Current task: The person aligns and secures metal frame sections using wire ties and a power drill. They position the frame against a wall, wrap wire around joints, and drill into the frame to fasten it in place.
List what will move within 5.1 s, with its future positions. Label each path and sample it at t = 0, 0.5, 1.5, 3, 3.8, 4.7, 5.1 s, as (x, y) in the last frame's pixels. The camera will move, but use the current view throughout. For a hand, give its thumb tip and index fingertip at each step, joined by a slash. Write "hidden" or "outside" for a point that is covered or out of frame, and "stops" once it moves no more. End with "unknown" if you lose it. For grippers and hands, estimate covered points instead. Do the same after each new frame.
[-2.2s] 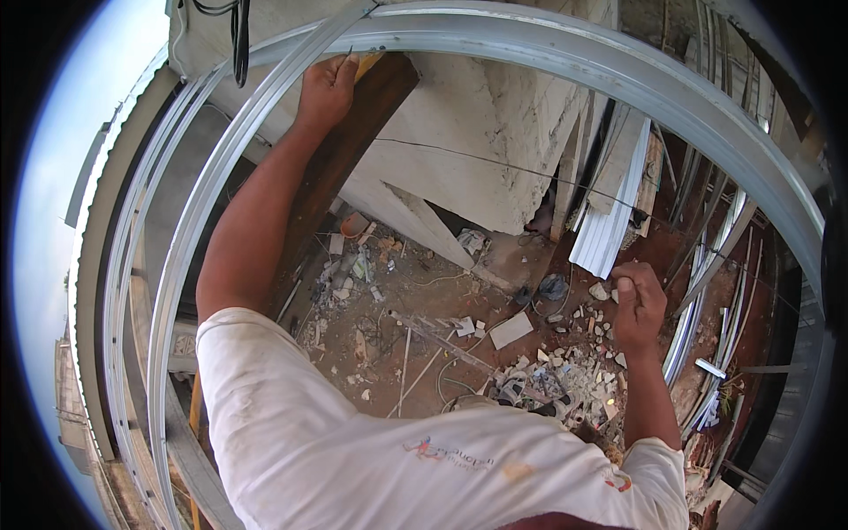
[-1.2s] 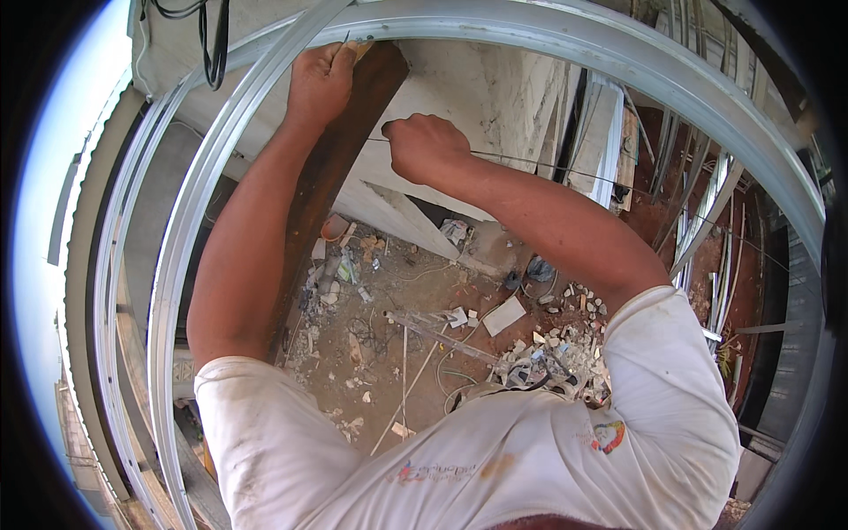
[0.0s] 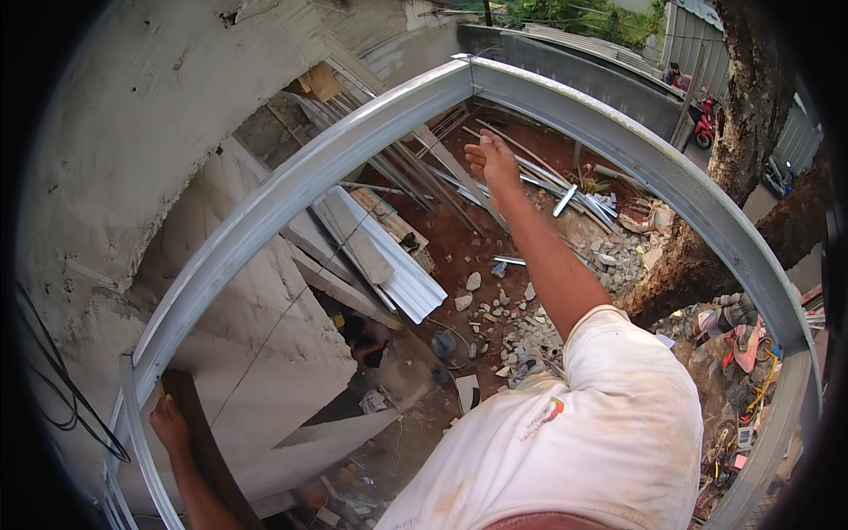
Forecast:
left hand: (166, 395)/(171, 409) (166, 395)/(171, 408) (163, 396)/(168, 406) (194, 393)/(194, 397) (184, 415)/(175, 410) (176, 425)/(171, 426) (174, 419)/(169, 419)
right hand: (482, 138)/(479, 134) (477, 103)/(467, 95) (491, 114)/(508, 89) (193, 389)/(194, 385) (198, 391)/(202, 389) (247, 402)/(237, 374) (276, 380)/(260, 353)

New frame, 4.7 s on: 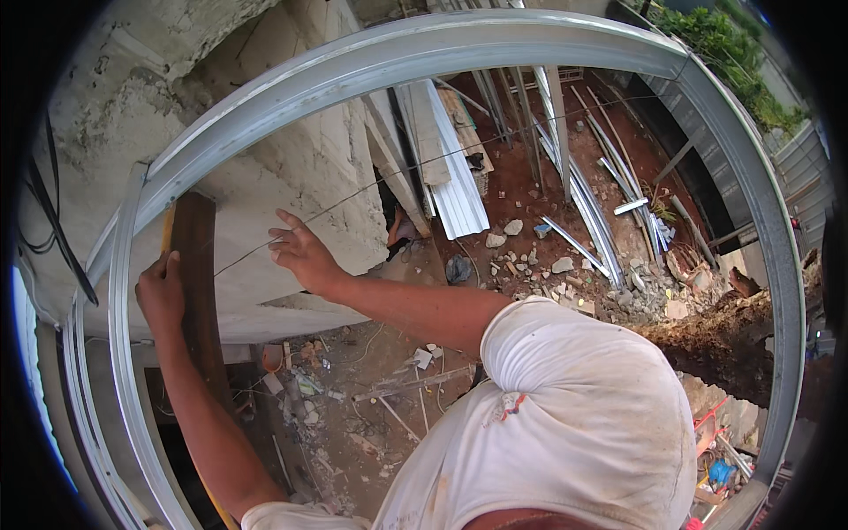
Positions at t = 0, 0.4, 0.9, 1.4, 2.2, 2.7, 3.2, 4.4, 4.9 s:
left hand: (172, 256)/(165, 255) (172, 248)/(166, 246) (172, 246)/(168, 248) (261, 252)/(227, 208) (611, 111)/(622, 43) (684, 55)/(686, 37) (681, 57)/(674, 26) (608, 51)/outside (625, 60)/outside
right hand: (274, 254)/(275, 216) (323, 241)/(317, 202) (627, 112)/(614, 96) (606, 108)/(603, 114) (725, 198)/(722, 187) (796, 236)/(790, 194) (808, 234)/(800, 181) (811, 253)/(805, 206) (810, 237)/(803, 204)

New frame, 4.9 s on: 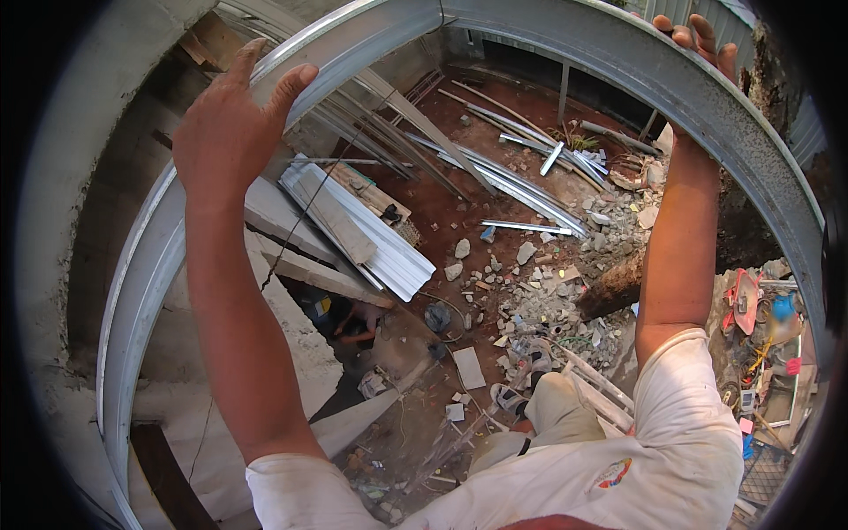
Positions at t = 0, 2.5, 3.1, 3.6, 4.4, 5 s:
orange corded power drill: hidden (632, 430) (626, 443) (622, 447) (629, 428) (660, 401)
left hand: (323, 76)/(250, 49) (529, 410)/(532, 395) (504, 389)/(504, 381) (512, 399)/(511, 391) (632, 438)/(618, 421) (665, 415)/(654, 404)
right hand: (738, 60)/(702, 24) (622, 439)/(644, 435) (619, 441)/(636, 442) (619, 440)/(634, 443) (626, 431)/(629, 427) (653, 405)/(659, 393)

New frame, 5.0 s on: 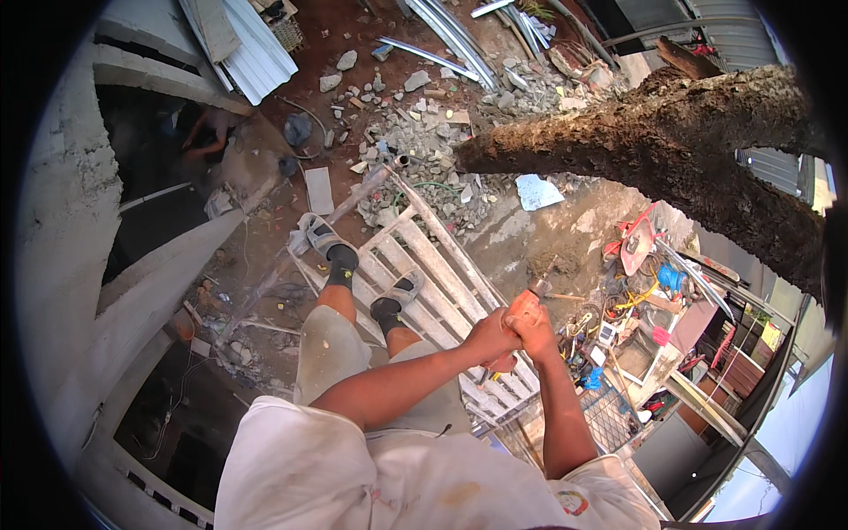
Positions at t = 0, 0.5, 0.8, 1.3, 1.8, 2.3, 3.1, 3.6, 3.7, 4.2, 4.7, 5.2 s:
orange corded power drill: (521, 318) (559, 277) (521, 281) (462, 254) (386, 188) (397, 112) (483, 168) (473, 202) (465, 201) (428, 201) (412, 189) (369, 161)
left hand: (523, 344)/(511, 319) (558, 321)/(556, 269) (527, 322)/(521, 268) (475, 288)/(477, 245) (403, 211)/(401, 166) (423, 138)/(422, 82) (517, 237)/(501, 159) (504, 271)/(497, 165) (494, 275)/(486, 170) (443, 270)/(449, 181) (435, 246)/(433, 147) (384, 232)/(393, 131)
right hand: (509, 320)/(522, 304) (533, 295)/(572, 265) (495, 299)/(533, 267) (499, 272)/(546, 227) (458, 346)/(458, 348) (413, 355)/(412, 355) (410, 293)/(407, 293) (396, 262)/(392, 263) (392, 258)/(389, 259) (383, 250)/(380, 252) (393, 256)/(391, 258) (415, 301)/(413, 301)

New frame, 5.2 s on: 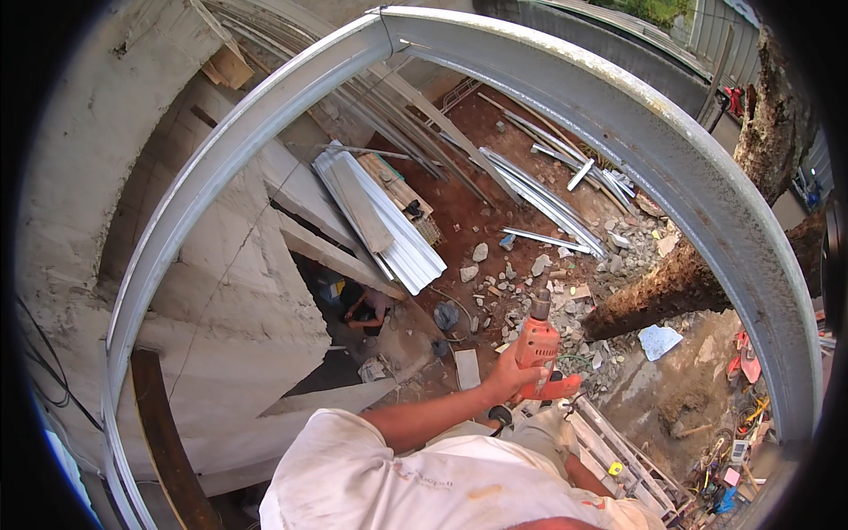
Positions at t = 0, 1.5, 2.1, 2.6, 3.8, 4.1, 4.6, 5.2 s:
orange corded power drill: (537, 351) (495, 375) (498, 365) (500, 335) (494, 235) (485, 194) (464, 144) (456, 130)
small metal screw: hidden (499, 293) (507, 284) (519, 279) (464, 184) (456, 132) (419, 73) (417, 66)
left hand: (545, 373)/(544, 340) (500, 397)/(499, 365) (502, 390)/(502, 353) (502, 364)/(507, 321) (514, 241)/(486, 209) (499, 190)/(478, 167) (472, 131)/(451, 113) (463, 114)/(440, 98)
right hand: (554, 432)/(553, 434) (516, 284)/(515, 283) (512, 283)/(509, 284) (531, 322)/(533, 290) (523, 302)/(525, 296) (508, 248)/(500, 244) (484, 184)/(484, 193) (474, 169)/(469, 177)

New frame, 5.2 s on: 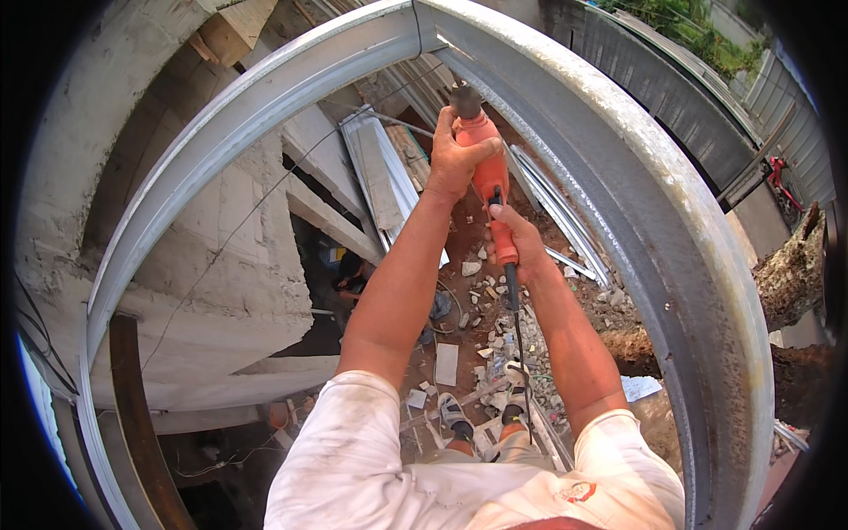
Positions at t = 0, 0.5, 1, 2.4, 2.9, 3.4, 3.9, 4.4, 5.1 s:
orange corded power drill: (485, 156) (491, 152) (499, 145) (494, 151) (492, 142) stops
small metal screw: (456, 67) (455, 59) hidden (437, 43) (453, 40) (453, 45) (454, 49) stops
left hand: (497, 142)/(475, 114) (506, 130)/(481, 111) (514, 118)/(493, 97) (500, 119)/(482, 97) (512, 129)/(489, 102) (505, 132)/(478, 107) (509, 134)/(483, 109) stops
right hand: (495, 207)/(487, 211) (503, 202)/(497, 209) (512, 191)/(507, 202) (500, 191)/(496, 191) (497, 195)/(493, 190) (493, 191)/(491, 188) (496, 197)/(495, 191) (494, 200)/(493, 192) (496, 203)/(498, 198)

